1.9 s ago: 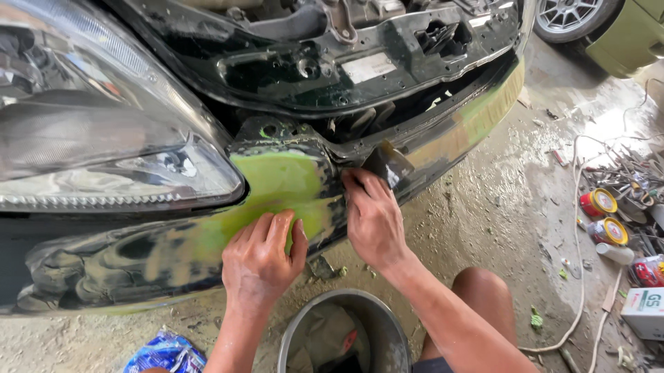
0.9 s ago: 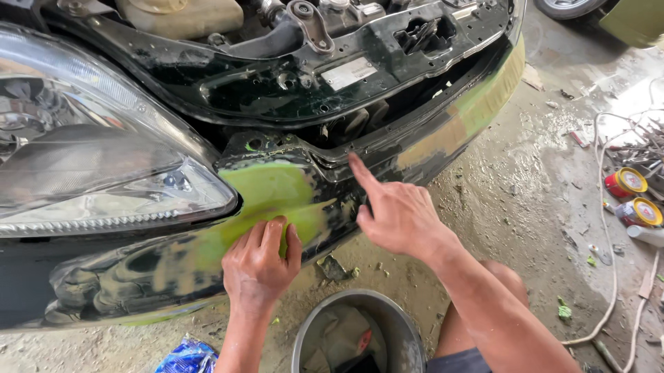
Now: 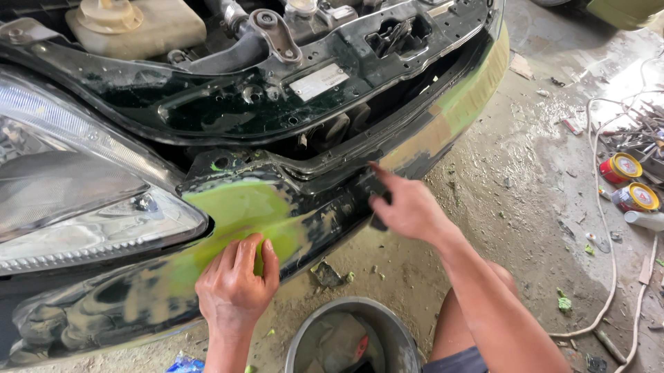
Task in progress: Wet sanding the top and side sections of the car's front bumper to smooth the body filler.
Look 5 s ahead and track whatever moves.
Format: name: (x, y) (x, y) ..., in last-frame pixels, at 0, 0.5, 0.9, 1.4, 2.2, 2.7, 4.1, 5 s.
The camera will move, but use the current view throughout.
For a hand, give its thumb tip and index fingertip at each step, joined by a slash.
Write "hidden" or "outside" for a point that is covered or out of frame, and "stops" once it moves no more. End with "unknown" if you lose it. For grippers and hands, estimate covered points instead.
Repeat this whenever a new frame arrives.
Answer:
dark sandpaper sheet: (379, 207) (415, 232) (414, 218) (360, 177) (355, 181) (353, 190) (334, 195) hidden
left hand: (263, 242)/(259, 239) (264, 238)/(262, 237) (263, 236)/(263, 236) (263, 236)/(261, 236) (264, 236)/(263, 236) (264, 237)/(263, 237) (264, 240)/(263, 241) (384, 226)/(373, 173)
right hand: (374, 198)/(370, 164) (430, 219)/(443, 216) (419, 209)/(426, 197) (353, 185)/(345, 171) (352, 184)/(343, 171) (355, 184)/(344, 172) (336, 192)/(326, 181) outside/(313, 372)

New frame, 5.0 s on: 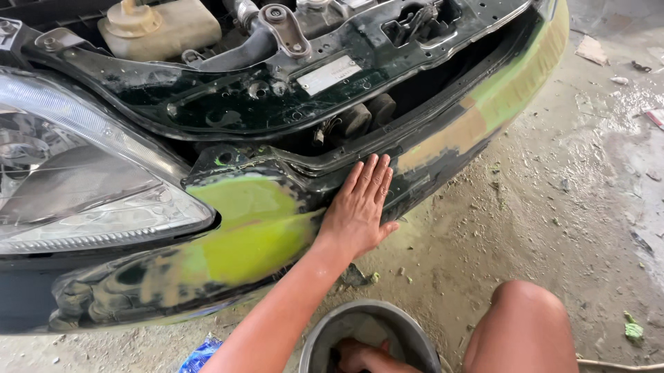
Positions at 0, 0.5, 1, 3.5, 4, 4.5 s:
dark sandpaper sheet: hidden hidden (389, 300) (335, 355) (311, 347) (312, 340)
crumpled beige rag: hidden hidden hidden hidden outside (352, 350)
left hand: (397, 226)/(388, 169) (362, 237)/(349, 179) (369, 220)/(392, 186) (328, 362)/(319, 358) (304, 353)/(292, 357) (304, 353)/(297, 358)
right hand: outside/(331, 366) (351, 344)/(350, 341) (397, 297)/(396, 297) unknown

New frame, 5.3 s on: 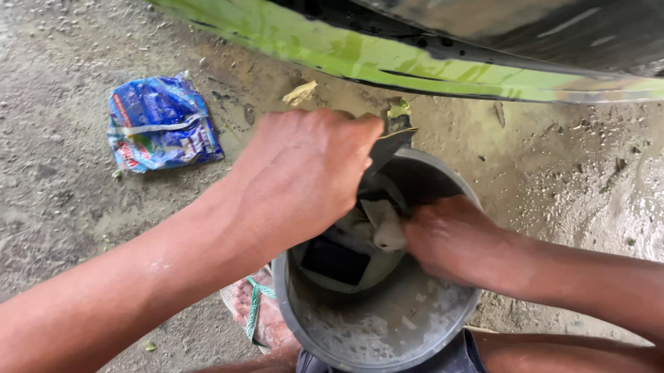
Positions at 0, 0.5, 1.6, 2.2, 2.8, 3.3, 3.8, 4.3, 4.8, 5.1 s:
dark sandpaper sheet: (386, 150) (383, 154) (370, 155) (370, 152) (373, 150) (381, 152) (378, 154) (370, 201) (395, 224) (389, 245)
dark sandpaper sheet: hidden hidden hidden hidden hidden hidden hidden (405, 246) (432, 258) (474, 212)
wet black sandpaper piece: hidden hidden (390, 233) (382, 255) (382, 255) (382, 255) hidden hidden hidden hidden
left hand: (354, 158)/(344, 160) (333, 166)/(343, 162) (347, 164)/(328, 162) (352, 152)/(328, 148) (353, 152)/(335, 146) (359, 152)/(345, 151) (341, 156)/(336, 156) (334, 169)/(380, 129) (409, 236)/(395, 237) (373, 228)/(362, 239)
right hand: (413, 241)/(417, 245) (329, 236)/(338, 234) (389, 205)/(389, 214) (383, 211)/(378, 195) (375, 233)/(381, 231) (317, 187)/(329, 191) (382, 235)/(364, 217) (418, 226)/(403, 212) (454, 209)/(449, 204) (498, 176)/(490, 173)

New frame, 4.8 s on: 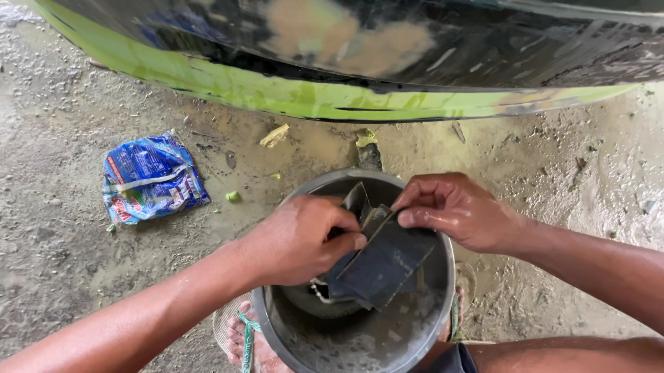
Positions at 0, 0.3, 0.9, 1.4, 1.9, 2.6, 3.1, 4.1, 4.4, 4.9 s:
dark sandpaper sheet: (348, 233) (351, 255) (378, 269) hidden hidden hidden hidden hidden hidden hidden
dark sandpaper sheet: (389, 261) (422, 217) (430, 229) (427, 185) (428, 179) outside outside outside outside outside
left hand: (359, 241)/(351, 245) (334, 241)/(328, 253) (412, 230)/(380, 237) (415, 191)/(388, 210) (406, 203)/(389, 214) (635, 79)/outside (501, 52)/outside (477, 37)/outside (483, 34)/outside (498, 13)/outside
right hand: (400, 215)/(397, 212) (434, 183)/(429, 182) (434, 187)/(426, 184) (436, 183)/(433, 171) (432, 186)/(422, 181) outside outside outside outside outside

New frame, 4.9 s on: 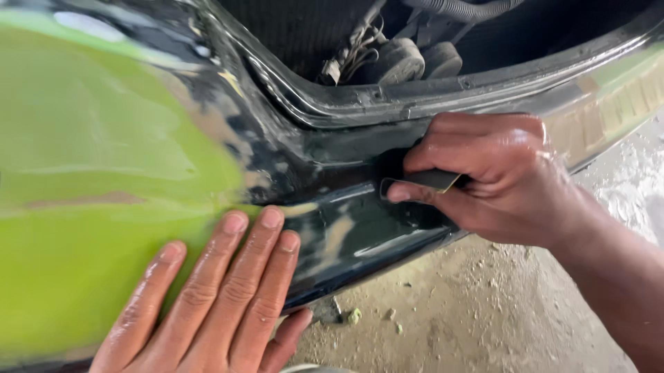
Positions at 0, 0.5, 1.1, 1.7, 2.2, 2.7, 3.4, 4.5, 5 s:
dark sandpaper sheet: (423, 182) (430, 182) (438, 163) (450, 160) (447, 148) (436, 169) (420, 182) (442, 172) (589, 134)
left hand: (309, 324)/(289, 228) (313, 325)/(292, 229) (312, 327)/(290, 229) (312, 324)/(288, 231) (313, 328)/(291, 235) (315, 326)/(292, 230) (321, 323)/(294, 231) (329, 322)/(296, 231) (454, 200)/(452, 8)
right hand: (388, 195)/(402, 184) (393, 190)/(413, 179) (399, 173)/(424, 168) (403, 166)/(428, 160) (398, 163)/(425, 150) (396, 178)/(421, 167) (384, 186)/(410, 177) (400, 174)/(427, 168) (548, 143)/(588, 105)

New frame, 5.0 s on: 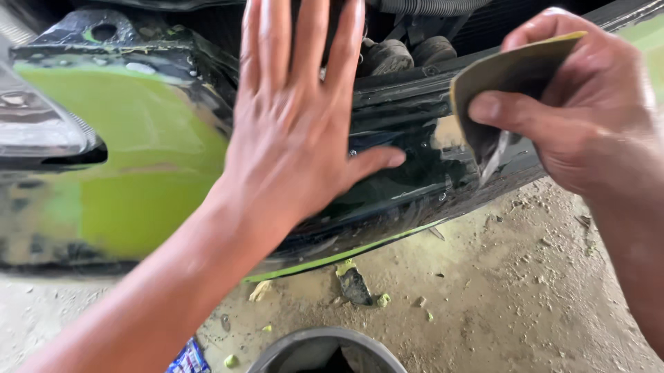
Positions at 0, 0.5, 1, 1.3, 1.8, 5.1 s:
dark sandpaper sheet: (505, 91) (539, 151) (514, 170) (495, 169) (489, 150) (390, 166)
left hand: (403, 161)/(354, 14) (361, 161)/outside (335, 215)/(338, 156) (345, 244)/(365, 177) (251, 257)/(242, 202) unknown
right hand: (470, 104)/(503, 67) (519, 145)/(544, 136) (511, 150)/(512, 131) (497, 154)/(494, 119) (478, 142)/(506, 131) (390, 182)/(363, 169)

